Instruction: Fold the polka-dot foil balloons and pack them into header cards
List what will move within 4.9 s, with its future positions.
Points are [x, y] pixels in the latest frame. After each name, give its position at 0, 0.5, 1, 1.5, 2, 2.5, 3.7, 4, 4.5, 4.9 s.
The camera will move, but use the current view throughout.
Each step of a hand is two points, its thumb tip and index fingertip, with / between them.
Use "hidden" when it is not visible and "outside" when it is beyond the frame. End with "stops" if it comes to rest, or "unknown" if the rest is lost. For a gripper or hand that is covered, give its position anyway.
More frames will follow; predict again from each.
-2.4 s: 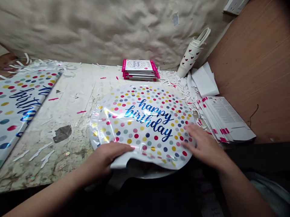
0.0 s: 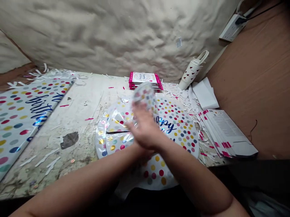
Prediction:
polka-dot birthday foil balloon: [138, 112] [133, 112] [133, 109] [137, 135] [139, 140] [140, 147] [138, 150] [137, 149] [146, 128] [135, 144]
left hand: [162, 141]/[155, 129] [115, 140]/[121, 137] [120, 150]/[121, 135] [106, 122]/[107, 121] [129, 107]/[126, 102] [155, 145]/[162, 133] [113, 115]/[111, 109] [105, 132]/[107, 124] [137, 139]/[142, 134] [114, 130]/[115, 125]
right hand: [135, 122]/[138, 104] [131, 136]/[120, 128] [132, 119]/[129, 119] [154, 155]/[145, 152] [153, 161]/[146, 159] [162, 152]/[154, 144] [166, 166]/[155, 166] [165, 168]/[161, 165] [178, 114]/[177, 114] [162, 158]/[156, 159]

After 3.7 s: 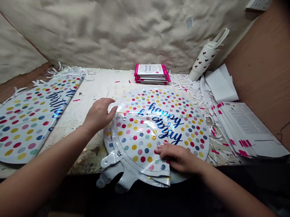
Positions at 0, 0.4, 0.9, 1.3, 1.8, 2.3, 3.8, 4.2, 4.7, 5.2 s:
polka-dot birthday foil balloon: [141, 143] [140, 143] [149, 122] [139, 137] [144, 140] [146, 140] [138, 132] [143, 132] [153, 153] [154, 132]
left hand: [117, 108]/[116, 103] [107, 125]/[108, 118] [141, 133]/[147, 128] [119, 123]/[120, 119] [158, 136]/[161, 120] [159, 128]/[162, 116] [144, 164]/[143, 141] [143, 153]/[141, 136] [143, 156]/[156, 149] [144, 138]/[142, 143]
right hand: [170, 161]/[159, 160] [169, 163]/[165, 159] [184, 107]/[182, 107] [166, 153]/[160, 154] [170, 154]/[159, 156] [172, 140]/[177, 117] [152, 132]/[158, 116] [158, 144]/[150, 142] [166, 157]/[158, 149] [166, 134]/[165, 140]

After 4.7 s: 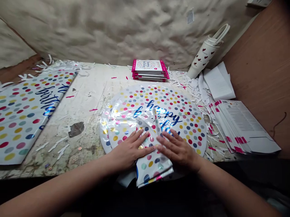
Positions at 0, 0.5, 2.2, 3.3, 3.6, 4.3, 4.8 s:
polka-dot birthday foil balloon: [152, 151] [153, 130] [168, 187] [174, 135] [174, 133] hidden hidden
pink and white header card: [249, 125] [249, 125] [155, 135] [143, 149] [140, 147] [172, 129] [179, 111]
left hand: [141, 154]/[155, 147] [142, 136]/[140, 142] [138, 169]/[148, 162] [164, 138]/[162, 136] [165, 140]/[162, 139] [165, 122]/[170, 116] [154, 127]/[151, 98]
right hand: [165, 155]/[157, 147] [165, 132]/[163, 138] [158, 152]/[149, 143] [183, 133]/[181, 131] [179, 125]/[180, 127] [184, 130]/[182, 117] [178, 122]/[183, 108]

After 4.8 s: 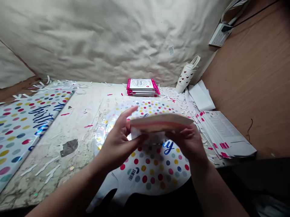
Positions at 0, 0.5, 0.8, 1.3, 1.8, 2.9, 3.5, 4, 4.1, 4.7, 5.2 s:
pink and white header card: [161, 124] [152, 157] [153, 160] [149, 147] [141, 141] [143, 140] [142, 134] [141, 140] [142, 142] [167, 139] [146, 79]
left hand: [147, 138]/[144, 114] [144, 151]/[141, 162] [145, 154]/[142, 170] [139, 151]/[140, 165] [123, 157]/[130, 149] [139, 163]/[138, 163] [131, 158]/[130, 167] [131, 148]/[132, 152] [132, 150]/[133, 158] [140, 149]/[146, 136] [139, 88]/[146, 83]
right hand: [167, 132]/[169, 120] [147, 145]/[143, 146] [149, 145]/[145, 148] [184, 127]/[183, 118] [152, 157]/[141, 149] [155, 163]/[151, 163] [147, 155]/[140, 148] [140, 166]/[136, 153] [141, 161]/[134, 150] [172, 141]/[172, 124] [192, 129]/[192, 125]

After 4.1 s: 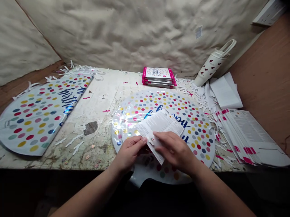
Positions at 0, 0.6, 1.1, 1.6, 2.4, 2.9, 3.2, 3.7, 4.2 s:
pink and white header card: [159, 133] [190, 134] [165, 68] [159, 73] stops
polka-dot birthday foil balloon: [168, 128] [168, 128] [168, 128] [168, 128] [166, 127] [166, 125] [161, 127] [159, 125] [166, 117]
left hand: [149, 139]/[148, 147] [160, 139]/[167, 127] [158, 76]/[166, 70] [174, 98]/[175, 102] [170, 166]/[161, 157] [125, 145]/[132, 137] [136, 155]/[145, 152] [136, 154]/[144, 156] [137, 119]/[134, 125]
right hand: [158, 151]/[152, 139] [195, 136]/[197, 118] [214, 126]/[214, 122] [191, 172]/[182, 161] [175, 167]/[169, 163] [176, 152]/[176, 158] [176, 171]/[168, 154] [211, 146]/[204, 131] [209, 124]/[204, 127]

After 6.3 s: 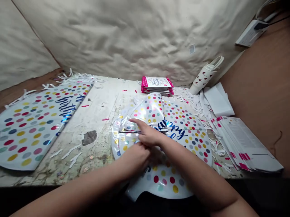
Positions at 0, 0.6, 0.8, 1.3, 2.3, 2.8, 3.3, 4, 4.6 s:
polka-dot birthday foil balloon: [146, 113] [147, 112] [205, 95] [156, 127] [175, 124] [167, 130] [162, 131] [156, 149] [152, 142]
right hand: [139, 136]/[129, 122] [147, 121]/[144, 120] [211, 102]/[207, 101] [156, 149]/[150, 144] [213, 113]/[208, 119] [173, 151]/[164, 145] [167, 158]/[156, 149] [176, 152]/[167, 149] [176, 138]/[176, 145]

